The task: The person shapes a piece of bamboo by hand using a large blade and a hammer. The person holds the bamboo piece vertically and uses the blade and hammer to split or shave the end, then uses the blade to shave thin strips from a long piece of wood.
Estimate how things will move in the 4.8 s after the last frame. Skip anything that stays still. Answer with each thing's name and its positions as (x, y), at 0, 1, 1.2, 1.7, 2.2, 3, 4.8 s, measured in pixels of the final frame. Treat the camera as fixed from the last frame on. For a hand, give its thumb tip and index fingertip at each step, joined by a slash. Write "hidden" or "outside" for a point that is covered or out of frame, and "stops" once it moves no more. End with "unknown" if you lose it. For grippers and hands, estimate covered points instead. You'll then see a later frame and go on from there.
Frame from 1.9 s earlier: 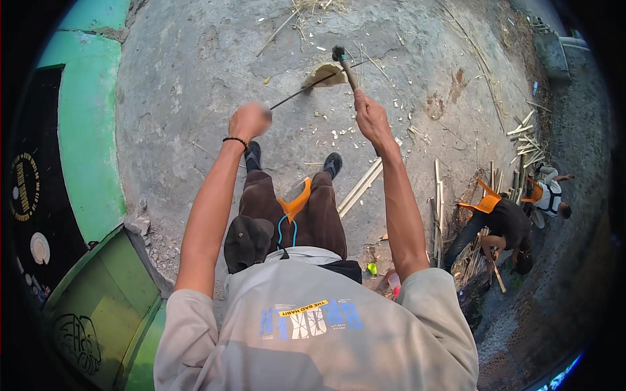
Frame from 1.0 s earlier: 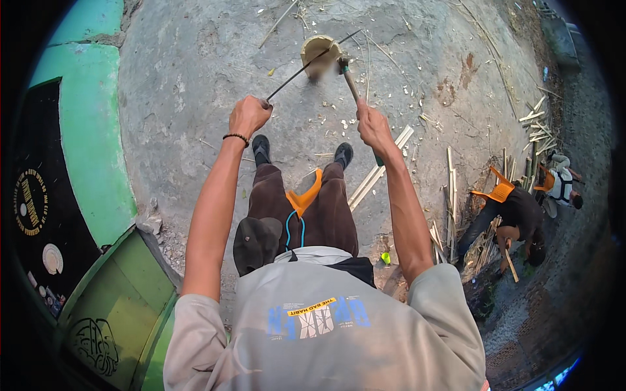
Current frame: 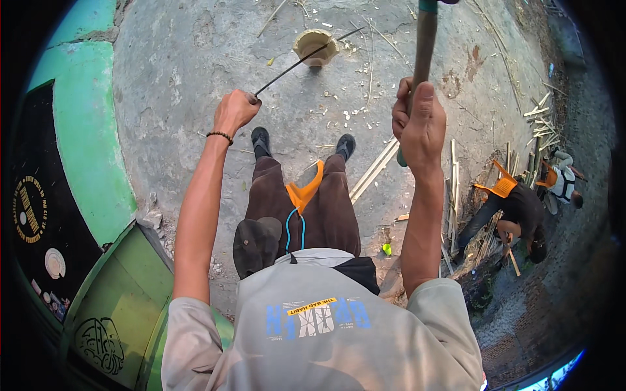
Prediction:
hammer with teal-trimmed wooden handle: (423, 61) (373, 60) (410, 61) (396, 49) (369, 63) (382, 59) (391, 118)
long machete blade: (291, 66) (289, 57) (296, 48) (297, 46) (294, 51) (296, 61) (302, 55)
split half bamboo pole: (315, 47) (312, 46) (314, 39) (315, 38) (308, 40) (310, 48) (306, 35)
left hand: (257, 101)/(250, 103) (248, 85)/(235, 88) (248, 78)/(233, 82) (250, 75)/(235, 77) (249, 81)/(237, 83) (256, 89)/(245, 92) (272, 91)/(261, 95)
right hand: (424, 85)/(395, 99) (380, 80)/(374, 98) (396, 85)/(382, 92) (391, 69)/(378, 81) (374, 78)/(365, 88) (381, 92)/(372, 104) (386, 121)/(386, 126)

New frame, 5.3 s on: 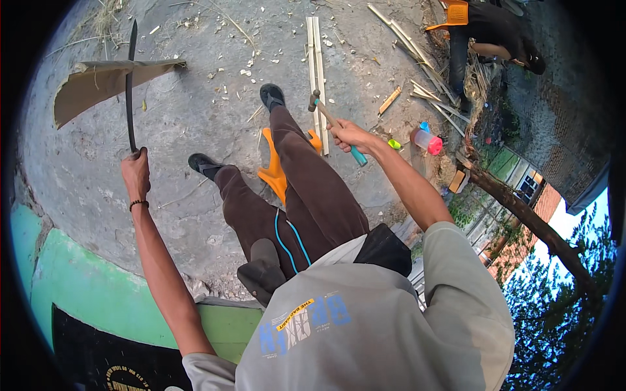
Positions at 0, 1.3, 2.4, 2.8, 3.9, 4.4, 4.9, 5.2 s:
hammer with teal-trimmed wooden handle: (333, 121) (290, 154) (269, 179) (274, 182) (193, 63) (209, 76) (185, 89) (191, 91)
long machete blade: (129, 98) (133, 95) (137, 83) (138, 88) (171, 100) (181, 116) (182, 147) (184, 143)
split half bamboo pole: (112, 80) (111, 72) (107, 74) (107, 77) (162, 77) (164, 90) (170, 109) (172, 109)
left hand: (144, 146)/(144, 161) (147, 142)/(146, 151) (144, 146)/(145, 153) (145, 142)/(146, 150) (182, 142)/(180, 156) (185, 149)/(182, 157) (184, 158)/(181, 166) (186, 160)/(183, 168)
right hand: (332, 129)/(327, 125) (335, 230)/(267, 208) (295, 265)/(256, 258) (328, 264)/(247, 241) (164, 110)/(174, 75) (222, 56)/(173, 72) (198, 69)/(168, 105) (211, 66)/(176, 109)

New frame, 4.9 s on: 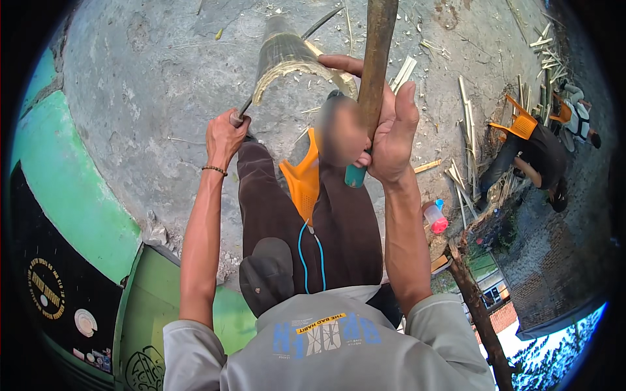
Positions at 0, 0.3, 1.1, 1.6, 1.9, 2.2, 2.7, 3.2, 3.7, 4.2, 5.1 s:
hammer with teal-trimmed wooden handle: (375, 68) (379, 77) (384, 86) (376, 83) (336, 82) (329, 76) (382, 10) hidden (352, 14) outside outside
long machete blade: (250, 101) (255, 98) (240, 87) (292, 52) (252, 110) (248, 112) (256, 55) outside outside outside outside
split half bamboo pole: (288, 59) (289, 62) (247, 60) (262, 80) (279, 92) (276, 97) (276, 23) outside outside outside outside
left hand: (246, 113)/(236, 119) (246, 116)/(236, 122) (228, 116)/(221, 120) (233, 123)/(225, 126) (240, 130)/(231, 132) (240, 127)/(230, 128) (229, 95)/(219, 99) (206, 28)/(194, 34) (204, 23)/(188, 31) stops
right hand: (427, 75)/(322, 60) (440, 87)/(326, 71) (466, 110)/(329, 83) (359, 165)/(320, 90) (302, 152)/(309, 96) (299, 156)/(309, 99) (355, 38)/(357, 2) unknown

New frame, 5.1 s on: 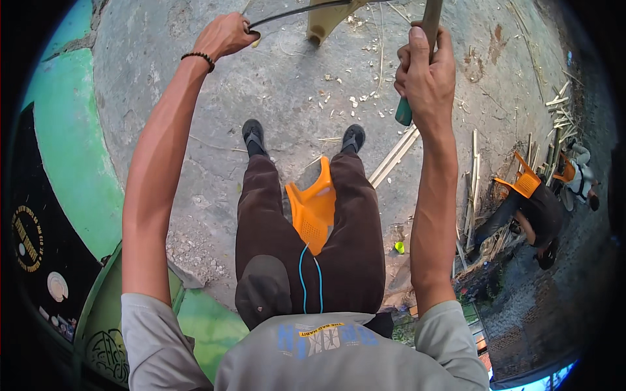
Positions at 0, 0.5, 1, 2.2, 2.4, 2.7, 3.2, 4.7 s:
hammer with teal-trimmed wooden handle: (430, 22) (370, 71) (359, 69) (374, 72) (400, 81) (379, 79) (387, 78) (377, 81)
long machete blade: (298, 11) hidden hidden (290, 49) (294, 50) (294, 48) (306, 51) (308, 47)
split half bamboo pole: (327, 15) hidden hidden (306, 18) (307, 31) (308, 38) (325, 47) (325, 54)
right hand: (412, 32)/(408, 35) (362, 84)/(363, 77) (354, 79)/(353, 74) (371, 83)/(382, 58) (391, 98)/(409, 72) (377, 86)/(385, 63) (391, 91)/(404, 68) (376, 88)/(385, 62)

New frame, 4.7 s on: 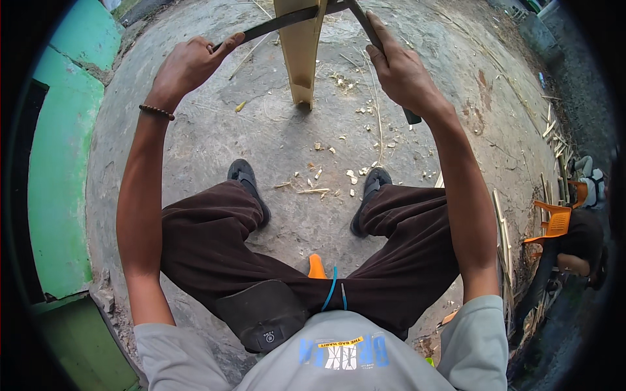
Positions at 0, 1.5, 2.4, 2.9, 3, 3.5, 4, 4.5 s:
hammer with teal-trimmed wooden handle: (374, 37) (370, 30) (415, 62) (404, 55) (365, 55) (369, 62) (380, 70) (374, 61)
long machete blade: (279, 22) (279, 34) (268, 42) (277, 42) (290, 39) (292, 46) (279, 53) (299, 51)
split half bamboo pole: (300, 34) (296, 40) (302, 62) (304, 62) (305, 52) (311, 62) (310, 74) (311, 48)
left hand: (242, 41)/(199, 70) (248, 50)/(210, 76) (251, 54)/(211, 76) (256, 56)/(216, 77) (258, 56)/(217, 79) (265, 59)/(224, 79) (265, 59)/(226, 76) (264, 64)/(223, 86)
right hand: (375, 41)/(377, 10) (371, 33)/(374, 9) (402, 37)/(411, 11) (390, 41)/(393, 34) (365, 61)/(371, 57) (369, 65)/(377, 70) (373, 58)/(384, 61) (373, 64)/(380, 71)

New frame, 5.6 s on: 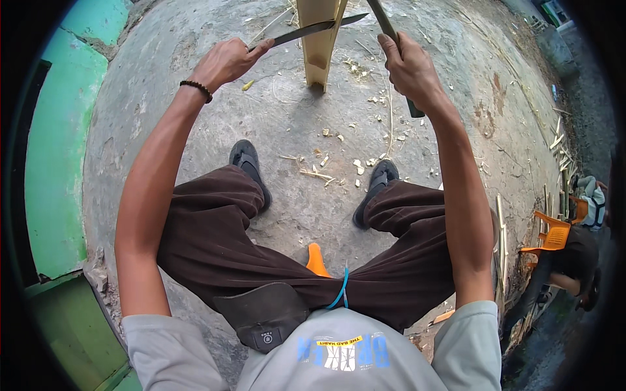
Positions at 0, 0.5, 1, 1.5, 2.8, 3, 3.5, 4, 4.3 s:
hammer with teal-trimmed wooden handle: (389, 33) (389, 48) (382, 47) (380, 39) (377, 42) (379, 38) (392, 31) (378, 41) (364, 46)
split half bamboo pole: (319, 29) (321, 14) outside outside outside outside outside outside outside
left hand: (274, 43)/(231, 66) (280, 38)/(240, 61) (288, 37)/(249, 58) (285, 39)/(246, 61) (282, 45)/(252, 64) (280, 45)/(250, 64) (276, 48)/(247, 68) (283, 45)/(250, 67) (282, 46)/(254, 64)
right hand: (382, 32)/(391, 45) (384, 46)/(392, 59) (379, 50)/(383, 59) (378, 43)/(386, 49) (372, 46)/(378, 51) (380, 39)/(382, 47) (389, 35)/(388, 47) (375, 42)/(379, 55) (361, 47)/(370, 52)

